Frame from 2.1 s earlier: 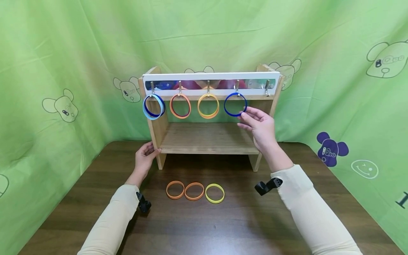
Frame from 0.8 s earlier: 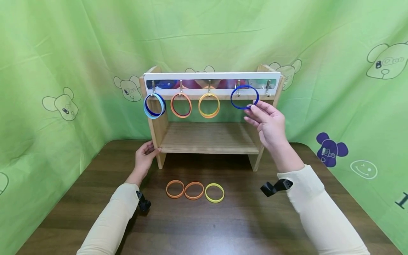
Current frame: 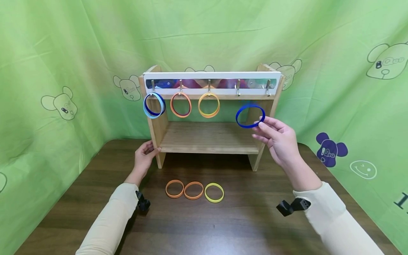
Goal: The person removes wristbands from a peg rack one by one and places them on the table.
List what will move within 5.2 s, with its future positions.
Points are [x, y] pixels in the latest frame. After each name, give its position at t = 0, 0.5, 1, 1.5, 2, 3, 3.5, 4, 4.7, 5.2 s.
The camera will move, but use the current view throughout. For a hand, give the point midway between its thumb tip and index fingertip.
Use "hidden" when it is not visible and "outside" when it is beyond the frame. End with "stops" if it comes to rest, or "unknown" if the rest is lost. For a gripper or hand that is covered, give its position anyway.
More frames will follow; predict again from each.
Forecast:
dark blue wristband: [251, 116] [248, 134] [245, 151] [240, 168] [238, 182] [237, 192] stops
right hand: [270, 122] [269, 136] [265, 152] [261, 168] [257, 182] [256, 190] [255, 190] [255, 191] [256, 187] [254, 172]

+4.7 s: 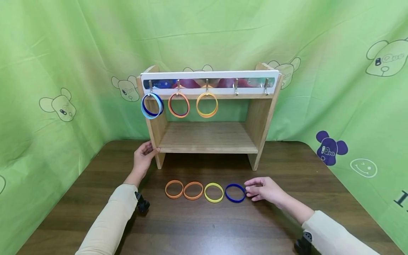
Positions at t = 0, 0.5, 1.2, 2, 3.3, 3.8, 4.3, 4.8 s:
orange wristband: [207, 106] [207, 106] [207, 106] [207, 106] [206, 105] [207, 105] [210, 103] [221, 104]
right hand: [256, 187] [254, 171] [241, 144] [232, 119] [222, 112] [223, 111] [226, 107] [239, 108]

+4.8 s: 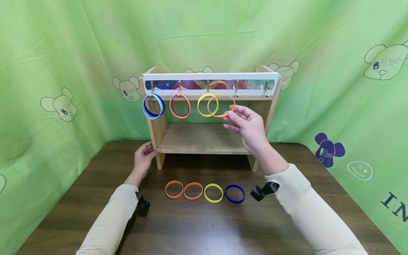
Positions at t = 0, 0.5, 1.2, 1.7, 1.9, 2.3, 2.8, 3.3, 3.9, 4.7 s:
orange wristband: [221, 106] [234, 118] [245, 140] [253, 159] [254, 165] [257, 175] [257, 184] [256, 188] stops
right hand: [239, 109] [253, 122] [266, 141] [273, 159] [274, 165] [276, 175] [276, 183] [274, 188] stops

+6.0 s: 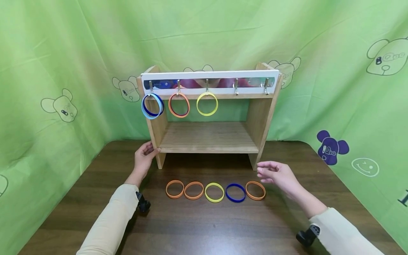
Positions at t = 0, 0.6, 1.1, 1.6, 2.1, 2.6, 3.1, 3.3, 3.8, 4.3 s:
yellow wristband: [207, 104] [207, 104] [207, 104] [207, 104] [207, 104] [207, 102] [210, 102] [209, 108] [196, 148] [186, 178]
right hand: [268, 168] [248, 137] [232, 117] [223, 111] [223, 113] [225, 109] [228, 109] [228, 114] [216, 151] [206, 178]

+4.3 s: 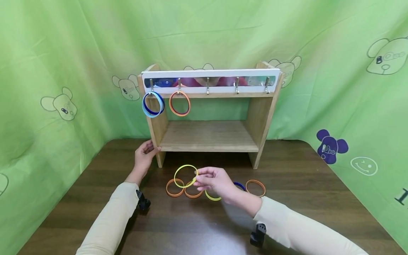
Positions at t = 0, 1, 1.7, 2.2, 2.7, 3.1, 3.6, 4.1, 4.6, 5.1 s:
yellow wristband: [186, 176] [173, 206] [172, 210] stops
right hand: [206, 177] [193, 202] [190, 205] [190, 206] [191, 204] [194, 194] [195, 170] [201, 132] [200, 114] [197, 110]

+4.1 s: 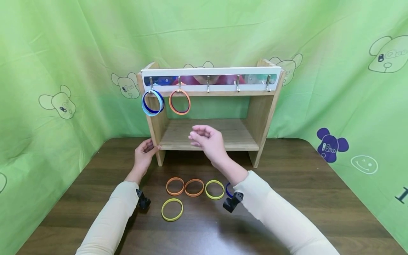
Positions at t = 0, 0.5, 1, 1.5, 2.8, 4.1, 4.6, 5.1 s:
orange wristband: [180, 102] [180, 102] [179, 102] [178, 102] [178, 101] [186, 137] [189, 159] [192, 178]
right hand: [201, 131] [200, 113] [197, 109] [195, 109] [198, 106] [208, 136] [211, 158] [214, 177]

